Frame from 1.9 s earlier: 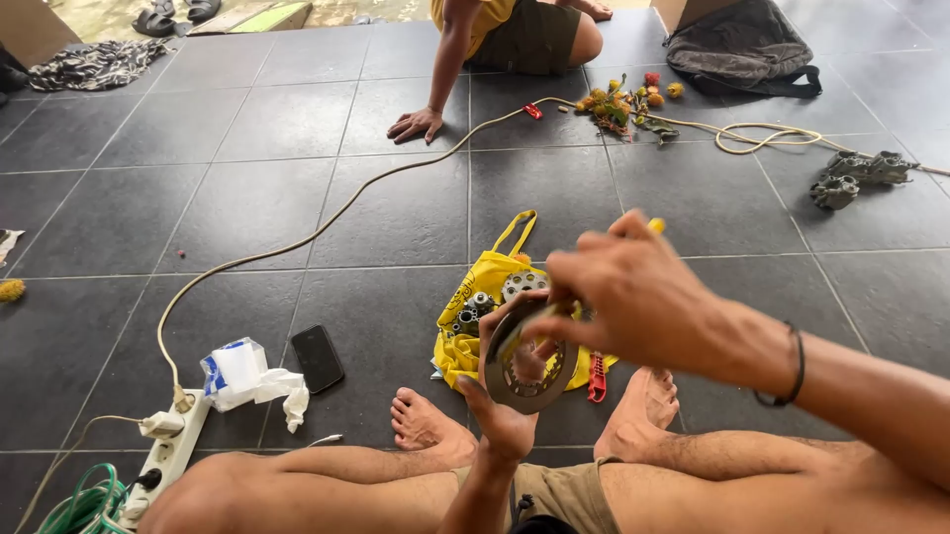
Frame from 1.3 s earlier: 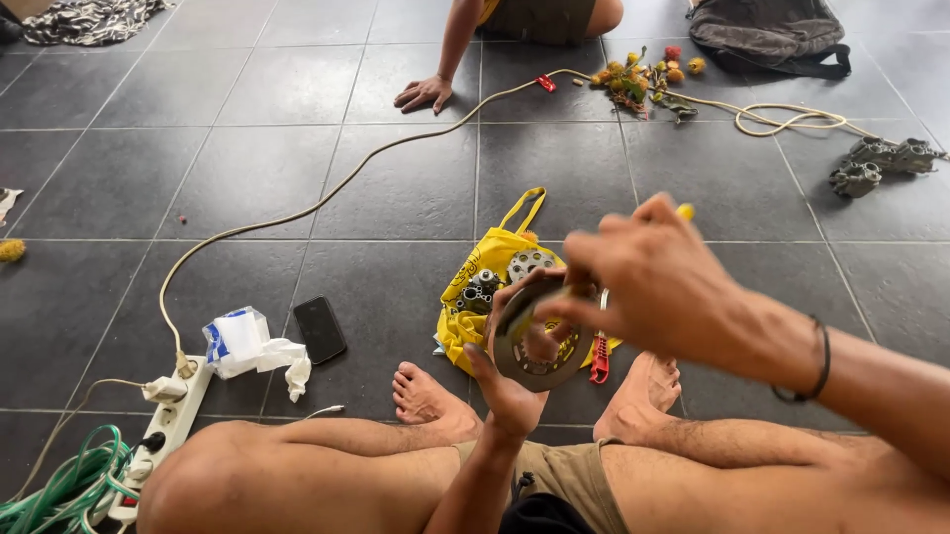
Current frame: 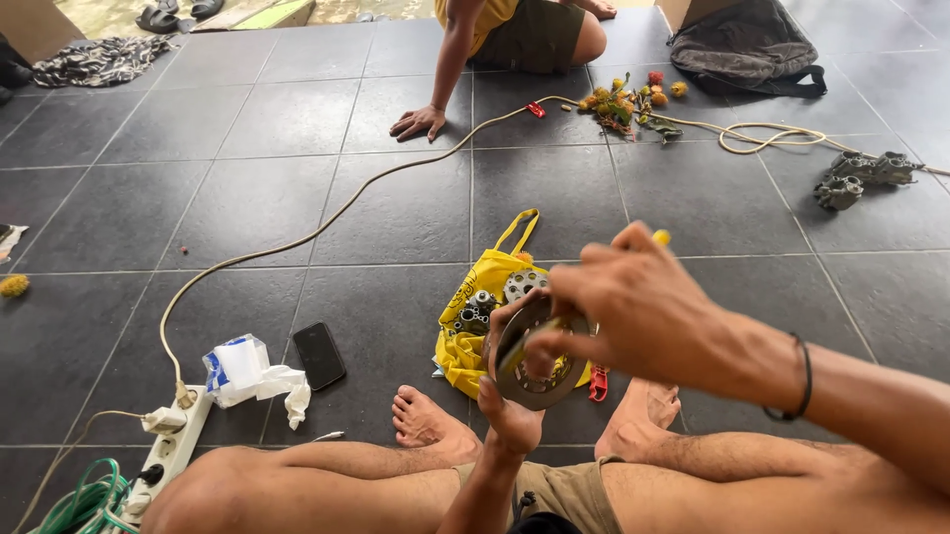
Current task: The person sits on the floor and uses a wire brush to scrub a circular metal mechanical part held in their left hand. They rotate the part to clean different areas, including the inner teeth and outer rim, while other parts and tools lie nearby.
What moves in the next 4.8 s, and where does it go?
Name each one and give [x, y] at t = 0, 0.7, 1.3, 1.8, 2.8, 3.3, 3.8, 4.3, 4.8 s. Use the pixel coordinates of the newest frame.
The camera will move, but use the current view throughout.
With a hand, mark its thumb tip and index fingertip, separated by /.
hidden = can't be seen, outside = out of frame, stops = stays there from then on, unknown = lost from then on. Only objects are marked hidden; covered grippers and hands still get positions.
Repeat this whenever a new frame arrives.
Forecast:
toothed metal ring plate: [540, 352] [534, 355] [541, 355] [520, 333] [516, 317] [484, 348] [519, 362] [529, 371] [525, 373]
yellow-handled wire brush: [572, 311] [573, 292] [581, 308] [596, 260] [557, 250] [537, 268] [597, 359] [551, 384] [542, 392]
left hand: [477, 374]/[535, 299] [467, 369]/[529, 302] [472, 374]/[539, 302] [458, 333]/[488, 294] [452, 355]/[529, 292] [421, 352]/[485, 302] [462, 356]/[527, 300] [469, 365]/[535, 335] [471, 352]/[529, 317]
right hand: [531, 353]/[571, 323] [535, 328]/[583, 295] [533, 344]/[579, 314] [562, 265]/[602, 277] [531, 269]/[554, 281] [538, 284]/[557, 287] [627, 396]/[617, 343] [608, 427]/[544, 383] [644, 430]/[546, 385]

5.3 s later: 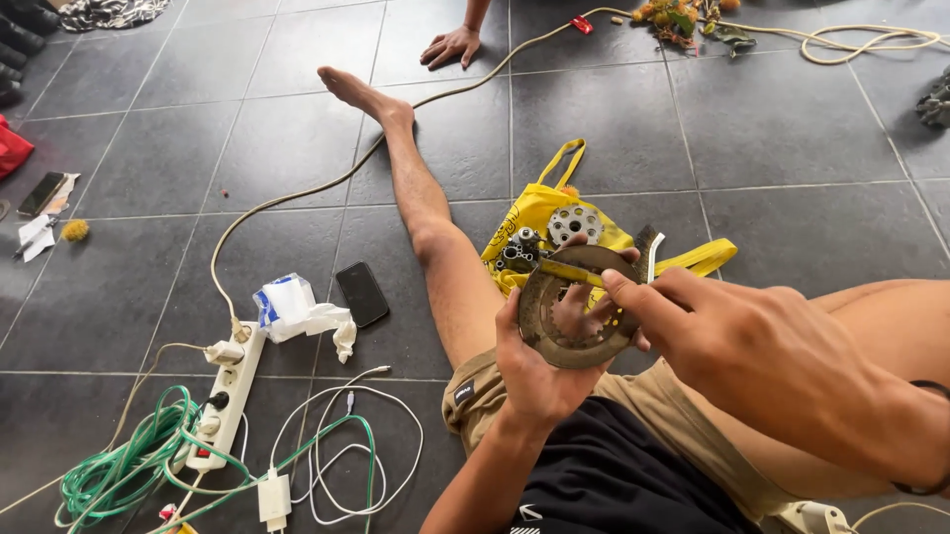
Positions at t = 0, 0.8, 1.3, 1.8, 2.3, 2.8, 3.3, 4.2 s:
toothed metal ring plate: [577, 306] [586, 315] [588, 336] [577, 323] [566, 324] stops
yellow-handled wire brush: [597, 280] [611, 326] [608, 359] [583, 363] [579, 350] [595, 315] [590, 340] [586, 345]
left hand: [520, 284]/[585, 238] [520, 300]/[586, 247] [525, 321]/[597, 314] [520, 305]/[590, 282] [512, 306]/[579, 278] [490, 296]/[585, 266] [478, 295]/[573, 265] [477, 302]/[585, 297]
right hand: [679, 335]/[617, 278] [684, 370]/[613, 320] [640, 403]/[611, 356] [601, 392]/[584, 356] [588, 378]/[579, 353] [611, 344]/[604, 318] [600, 369]/[590, 344] [594, 370]/[587, 345]

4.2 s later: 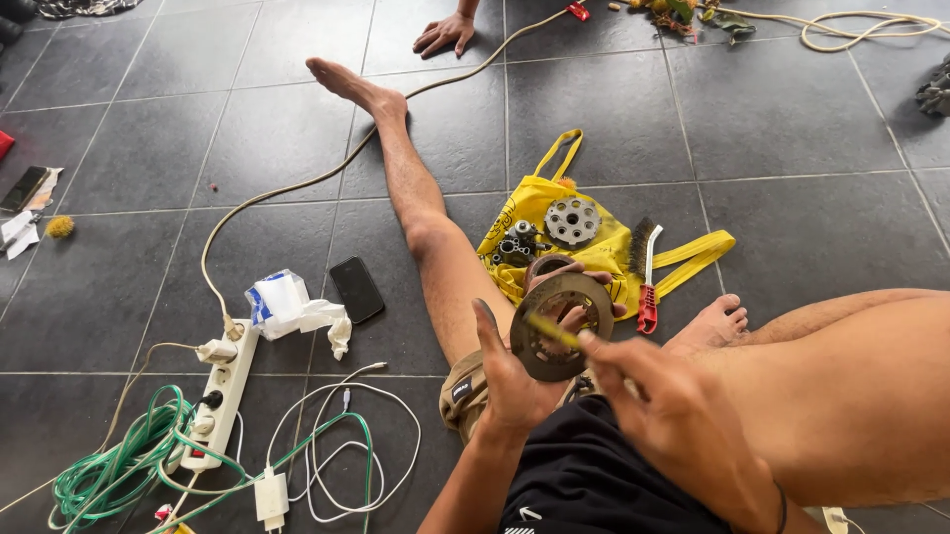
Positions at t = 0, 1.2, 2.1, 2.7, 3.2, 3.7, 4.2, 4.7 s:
toothed metal ring plate: [561, 326] [582, 341] [582, 342] [585, 341] stops
yellow-handled wire brush: [585, 347] [630, 307] [635, 301] [617, 319] [625, 318] [615, 327] [626, 321] [597, 340]
left hand: [472, 303]/[583, 295] [497, 313]/[597, 284] [491, 319]/[605, 286] [488, 320]/[612, 289] [498, 331]/[614, 294] [493, 333]/[612, 294] [500, 336]/[616, 294] [492, 333]/[612, 292]
right hand: [593, 373]/[586, 347] [618, 315]/[636, 306] [612, 308]/[643, 311] [593, 337]/[620, 326] [602, 334]/[629, 327] [594, 340]/[622, 335] [603, 338]/[631, 332] [580, 359]/[616, 349]

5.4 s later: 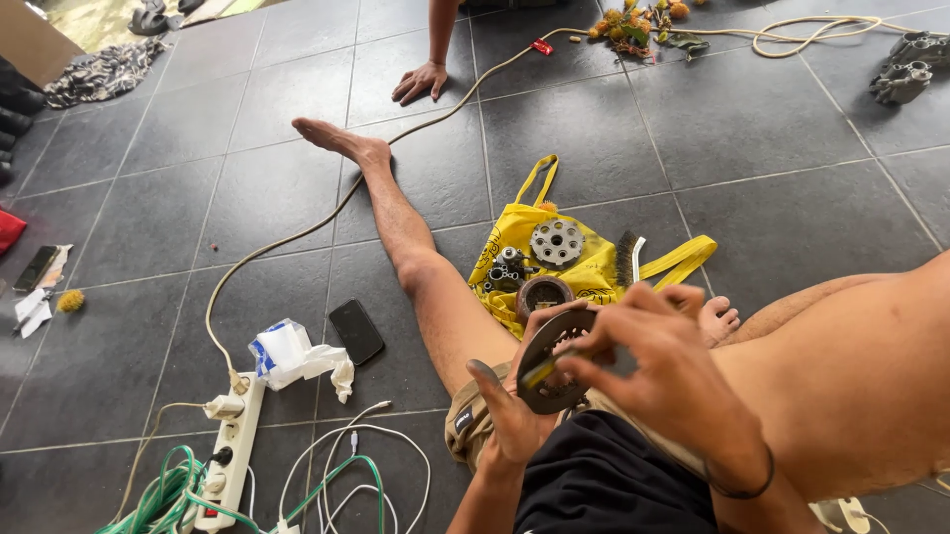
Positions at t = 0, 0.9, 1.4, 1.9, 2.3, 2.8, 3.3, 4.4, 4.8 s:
yellow-handled wire brush: [573, 353] [584, 341] [591, 343] [592, 337] [576, 351] [614, 311] [576, 348] [565, 359] [588, 333]
right hand: [558, 372]/[590, 359] [565, 357]/[595, 348] [575, 360]/[600, 349] [576, 354]/[602, 344] [561, 366]/[588, 358] [593, 320]/[620, 322] [560, 356]/[587, 352] [552, 371]/[576, 364] [568, 347]/[597, 343]

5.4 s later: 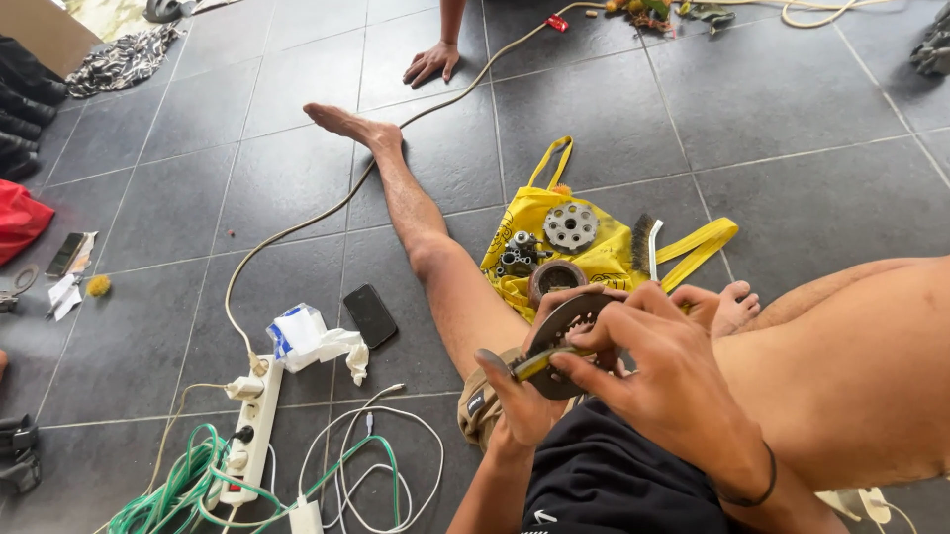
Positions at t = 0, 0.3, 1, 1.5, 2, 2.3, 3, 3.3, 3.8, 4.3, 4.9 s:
toothed metal ring plate: [572, 346] [572, 347] [575, 343] [576, 348] [582, 345] [554, 328] [552, 311] [566, 315] [569, 321] [569, 330] [580, 335]
yellow-handled wire brush: [573, 350] [577, 343] [570, 352] [606, 317] [637, 298] [637, 293] [633, 295] [646, 294] [640, 295] [671, 278] [626, 311]
left hand: [475, 352]/[594, 295] [475, 351]/[593, 295] [484, 351]/[596, 293] [489, 351]/[590, 298] [544, 340]/[592, 302] [490, 323]/[549, 268] [511, 310]/[517, 263] [515, 300]/[536, 294] [513, 306]/[581, 283] [520, 305]/[587, 272] [545, 315]/[594, 282]
right hand: [557, 360]/[587, 359] [561, 353]/[588, 343] [556, 360]/[585, 357] [579, 330]/[605, 324] [615, 300]/[635, 302] [624, 294]/[632, 293] [604, 299]/[605, 274] [616, 295]/[603, 270] [614, 296]/[603, 270] [634, 281]/[642, 263] [578, 336]/[604, 337]

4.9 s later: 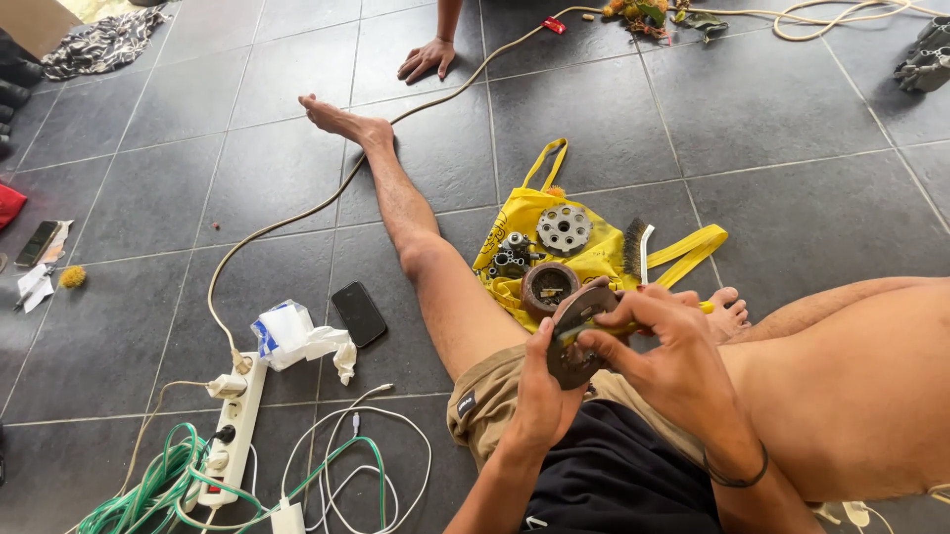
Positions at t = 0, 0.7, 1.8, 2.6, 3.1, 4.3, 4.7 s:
yellow-handled wire brush: [631, 314] [618, 333] [636, 312] [628, 326] [652, 309] [627, 306] [621, 305]
left hand: [547, 316]/[598, 284] [556, 326]/[606, 290] [519, 317]/[589, 276] [540, 327]/[600, 286] [544, 326]/[596, 293] [545, 323]/[588, 287] [527, 322]/[569, 306]
right hand: [581, 339]/[607, 340] [577, 350]/[609, 354] [590, 318]/[619, 306] [572, 338]/[604, 329] [603, 309]/[634, 317] [587, 312]/[609, 321] [584, 308]/[613, 322]

